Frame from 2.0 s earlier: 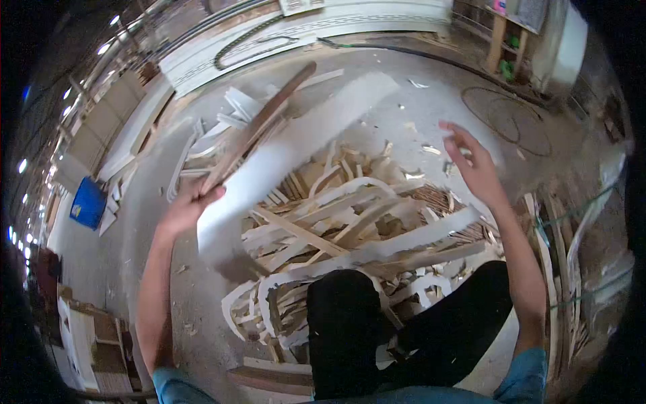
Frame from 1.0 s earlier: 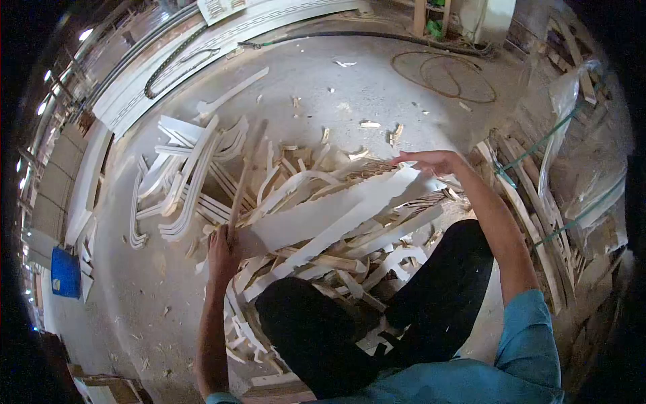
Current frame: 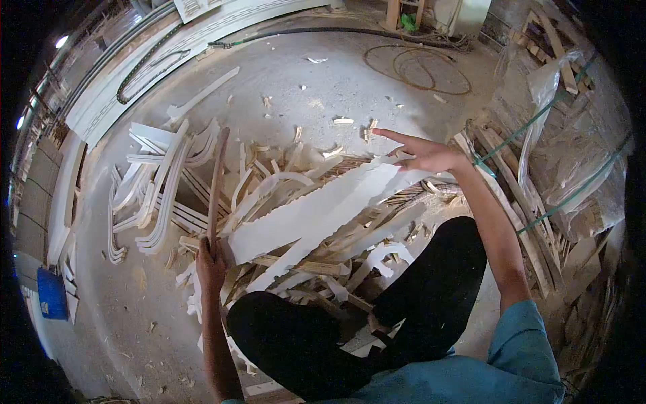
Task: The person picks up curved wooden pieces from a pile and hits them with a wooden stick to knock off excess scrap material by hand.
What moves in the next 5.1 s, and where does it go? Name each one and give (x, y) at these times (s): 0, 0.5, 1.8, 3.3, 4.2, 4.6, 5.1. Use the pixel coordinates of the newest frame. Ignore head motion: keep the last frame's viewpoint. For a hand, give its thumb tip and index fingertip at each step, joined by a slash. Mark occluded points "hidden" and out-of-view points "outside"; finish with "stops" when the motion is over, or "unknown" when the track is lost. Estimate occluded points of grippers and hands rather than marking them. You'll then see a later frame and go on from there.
brown wooden stick: (216, 189) (214, 189) (213, 190) (203, 300) (213, 287) (233, 279) (173, 270)
wide white curved wooden board: (308, 210) (308, 210) (308, 210) (250, 253) (188, 315) (235, 298) (183, 193)
left hand: (216, 244)/(212, 243) (215, 244)/(211, 245) (216, 245)/(212, 244) (247, 343)/(241, 338) (263, 341)/(248, 334) (273, 333)/(262, 326) (219, 316)/(219, 314)
right hand: (401, 174)/(377, 132) (394, 157)/(378, 135) (398, 172)/(384, 144) (348, 203)/(333, 183) (296, 211)/(279, 186) (335, 216)/(321, 204) (319, 167)/(306, 157)

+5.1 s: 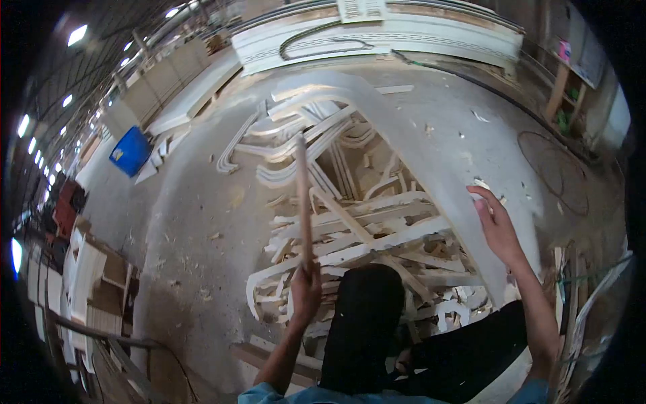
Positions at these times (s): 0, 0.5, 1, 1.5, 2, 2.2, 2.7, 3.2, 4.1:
brown wooden stick: (305, 207) (358, 110) (421, 89) (461, 92) (449, 55) (460, 103) (432, 99) (402, 177) (314, 116)
wide white curved wooden board: (416, 160) (461, 158) (504, 140) (523, 139) (530, 137) (523, 128) (503, 131) (535, 141) (484, 134)
narrow curved wooden strip: hidden hidden (486, 139) (508, 136) (513, 134) (504, 128) (470, 164) (454, 237) (468, 243)
left hand: (315, 265)/(313, 264) (346, 168)/(340, 176) (416, 159)/(410, 171) (456, 159)/(448, 172) (464, 142)/(456, 166) (446, 154)/(431, 166) (428, 148)/(422, 165) (405, 195)/(388, 201) (379, 125)/(374, 138)
right hand: (479, 203)/(471, 191) (493, 208)/(494, 190) (528, 194)/(535, 174) (541, 193)/(549, 175) (541, 194)/(551, 178) (542, 190)/(551, 174) (533, 192)/(542, 174) (544, 183)/(545, 167) (513, 202)/(519, 178)

